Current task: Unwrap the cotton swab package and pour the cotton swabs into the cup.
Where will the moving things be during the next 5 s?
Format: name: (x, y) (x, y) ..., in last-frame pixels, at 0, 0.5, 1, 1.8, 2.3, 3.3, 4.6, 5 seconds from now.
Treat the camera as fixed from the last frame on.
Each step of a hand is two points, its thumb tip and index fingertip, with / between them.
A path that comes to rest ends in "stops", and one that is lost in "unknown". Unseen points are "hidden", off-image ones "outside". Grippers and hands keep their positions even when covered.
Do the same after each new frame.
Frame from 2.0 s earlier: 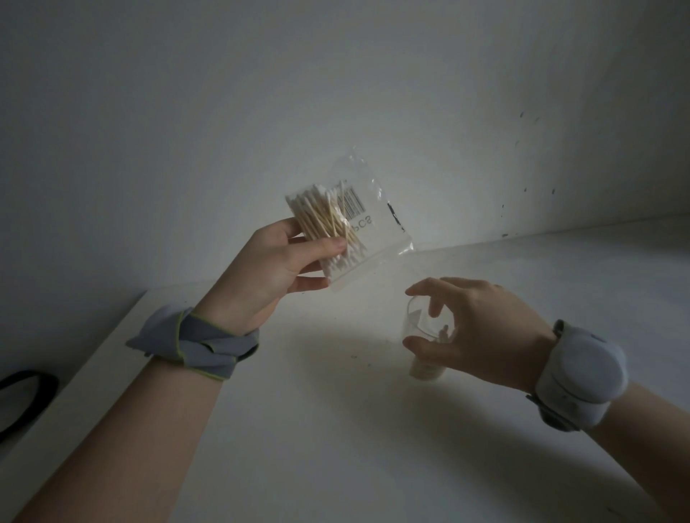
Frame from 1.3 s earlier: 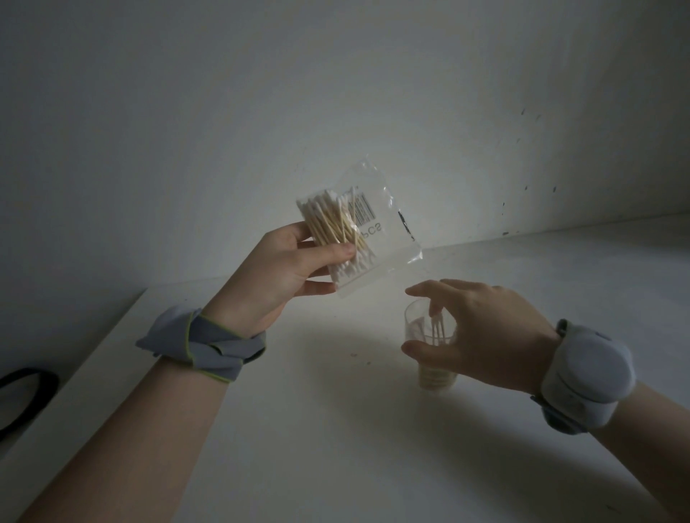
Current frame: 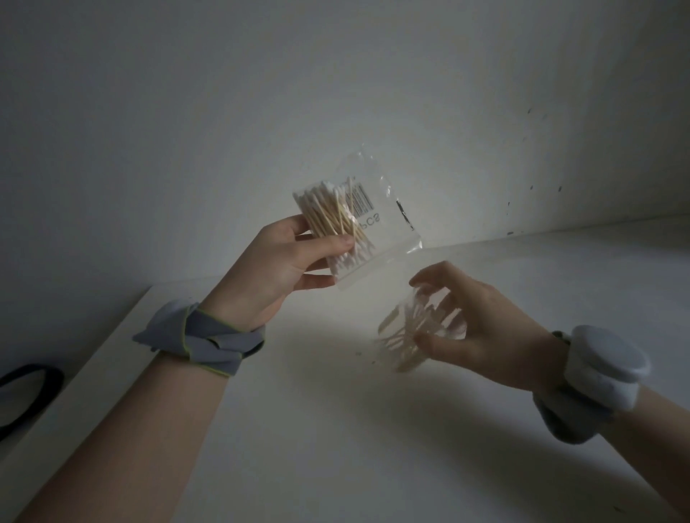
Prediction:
clear plastic cup with label: (416, 332) (413, 307) (410, 292) (411, 312) (410, 339) (403, 362) (423, 334) (427, 340)
right hand: (408, 335)/(410, 284) (415, 303)/(421, 276) (410, 319)/(429, 277) (408, 335)/(406, 277) (412, 360)/(390, 303) (390, 359)/(370, 311) (396, 340)/(400, 296) (398, 335)/(404, 291)

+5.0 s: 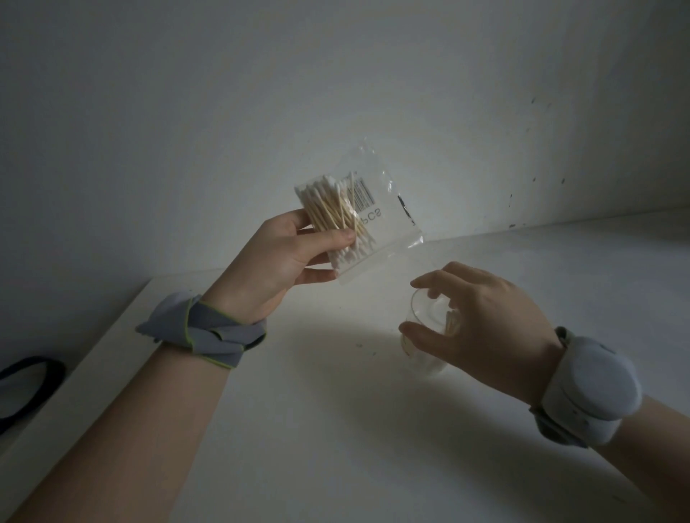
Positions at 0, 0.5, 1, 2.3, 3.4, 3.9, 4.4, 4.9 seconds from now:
clear plastic bag of cotton swabs: (358, 211) (359, 209) (364, 214) (430, 244) (425, 244) (424, 250) (415, 244) (420, 245)
left hand: (353, 234)/(359, 223) (354, 232)/(358, 222) (357, 236)/(362, 224) (418, 269)/(411, 251) (413, 261)/(410, 255) (411, 268)/(410, 261) (405, 265)/(401, 258) (410, 267)/(410, 256)
right hand: (399, 326)/(405, 283) (394, 332)/(400, 269) (395, 342)/(400, 268) (435, 267)/(444, 278) (441, 269)/(430, 273) (420, 274)/(417, 275) (435, 272)/(438, 280) (434, 274)/(439, 281)

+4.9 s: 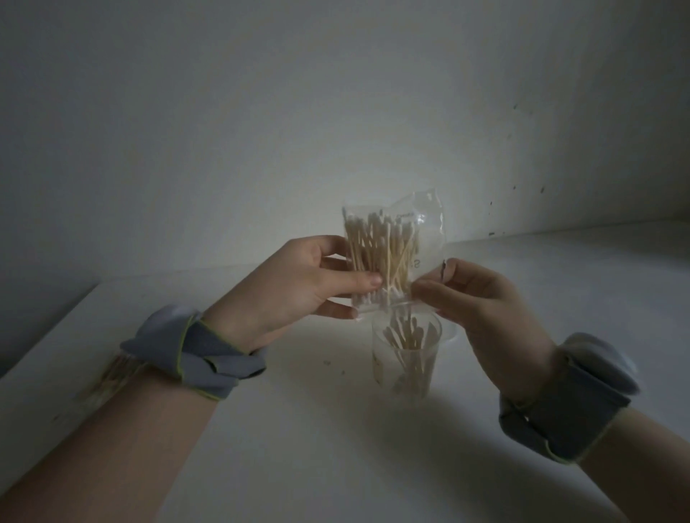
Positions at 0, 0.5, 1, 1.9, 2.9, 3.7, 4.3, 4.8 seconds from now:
left hand: (383, 279)/(384, 266) (379, 279)/(379, 269) (385, 280)/(384, 267) (386, 278)/(385, 268) (382, 276)/(382, 266) (383, 286)/(381, 268) (383, 291)/(385, 273) (384, 293)/(387, 274)
right hand: (410, 288)/(415, 296) (413, 288)/(413, 298) (412, 288)/(410, 298) (423, 284)/(421, 298) (422, 290)/(405, 295) (414, 288)/(412, 297) (423, 294)/(420, 301) (425, 296)/(413, 302)

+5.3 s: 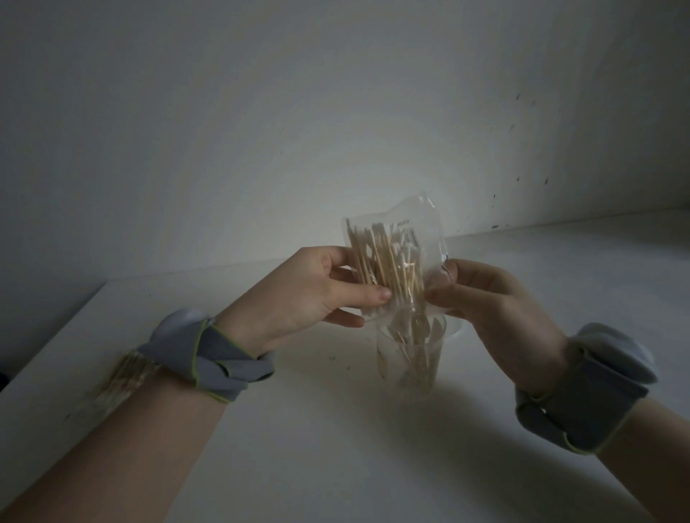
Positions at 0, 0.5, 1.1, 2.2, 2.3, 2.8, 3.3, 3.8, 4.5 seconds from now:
clear plastic bag of cotton swabs: (397, 258) (398, 253) (398, 246) (406, 252) (402, 246) (402, 246) (408, 253) (405, 241) (406, 247)
left hand: (391, 294)/(395, 277) (389, 292)/(390, 273) (392, 284)/(394, 269) (400, 292)/(403, 273) (397, 285)/(400, 266) (395, 287)/(398, 269) (397, 294)/(404, 275) (394, 282)/(398, 262) (398, 283)/(400, 266)
right hand: (424, 294)/(424, 304) (426, 294)/(408, 295) (426, 286)/(416, 292) (424, 291)/(415, 295) (428, 287)/(420, 290) (417, 286)/(414, 288) (417, 308)/(409, 302) (426, 301)/(412, 290) (428, 300)/(412, 293)

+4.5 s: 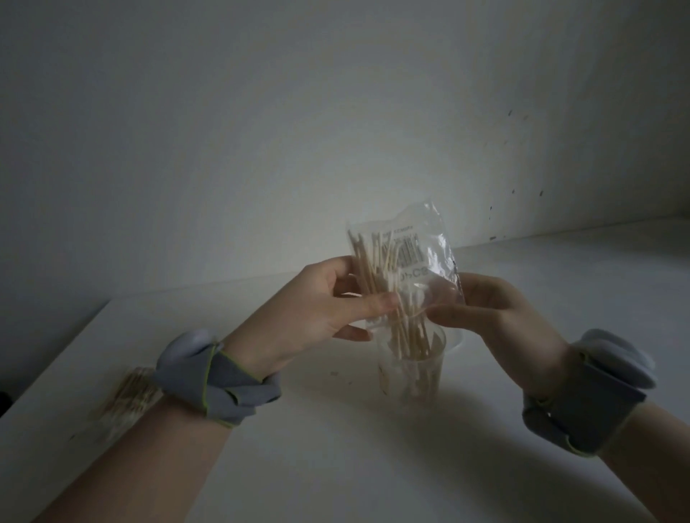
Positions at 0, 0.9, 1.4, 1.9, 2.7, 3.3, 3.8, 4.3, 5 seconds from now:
clear plastic bag of cotton swabs: (404, 264) (399, 270) (403, 271) (404, 274) (398, 258) (398, 255) (397, 259) (408, 262) (396, 250)
left hand: (398, 299)/(399, 282) (385, 306)/(392, 293) (379, 298)/(387, 296) (392, 288)/(397, 291) (384, 276)/(393, 280) (381, 272)/(395, 278) (383, 273)/(396, 282) (395, 276)/(406, 287) (386, 270)/(398, 276)
right hand: (427, 316)/(411, 309) (419, 321)/(406, 310) (427, 317)/(400, 308) (428, 313)/(412, 312) (427, 300)/(418, 306) (409, 342)/(392, 328) (424, 299)/(407, 292) (421, 290)/(415, 302) (418, 304)/(401, 295)

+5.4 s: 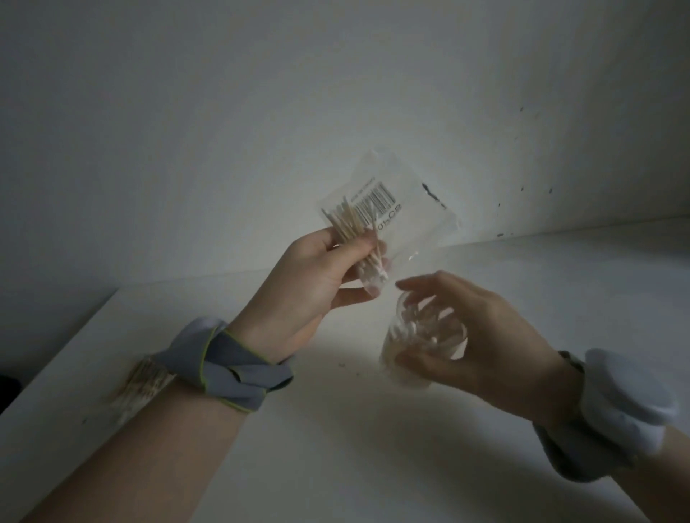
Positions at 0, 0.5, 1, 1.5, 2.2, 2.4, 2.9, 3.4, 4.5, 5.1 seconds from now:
clear plastic bag of cotton swabs: (386, 217) (376, 206) (369, 195) (360, 189) stops
clear plastic cup with label: (423, 341) (433, 322) (439, 292) (424, 305) (423, 302) (436, 281) (450, 279) (424, 302) (417, 297) (412, 319)
left hand: (376, 231)/(387, 245) (369, 221)/(372, 239) (357, 210)/(365, 224) (351, 203)/(361, 218) stops
right hand: (400, 363)/(388, 286) (406, 331)/(411, 264) (437, 294)/(451, 227) (423, 317)/(426, 260) (419, 319)/(423, 256) (441, 307)/(444, 240) (460, 301)/(461, 222) (429, 321)/(432, 260) (417, 323)/(414, 264) (410, 346)/(400, 279)

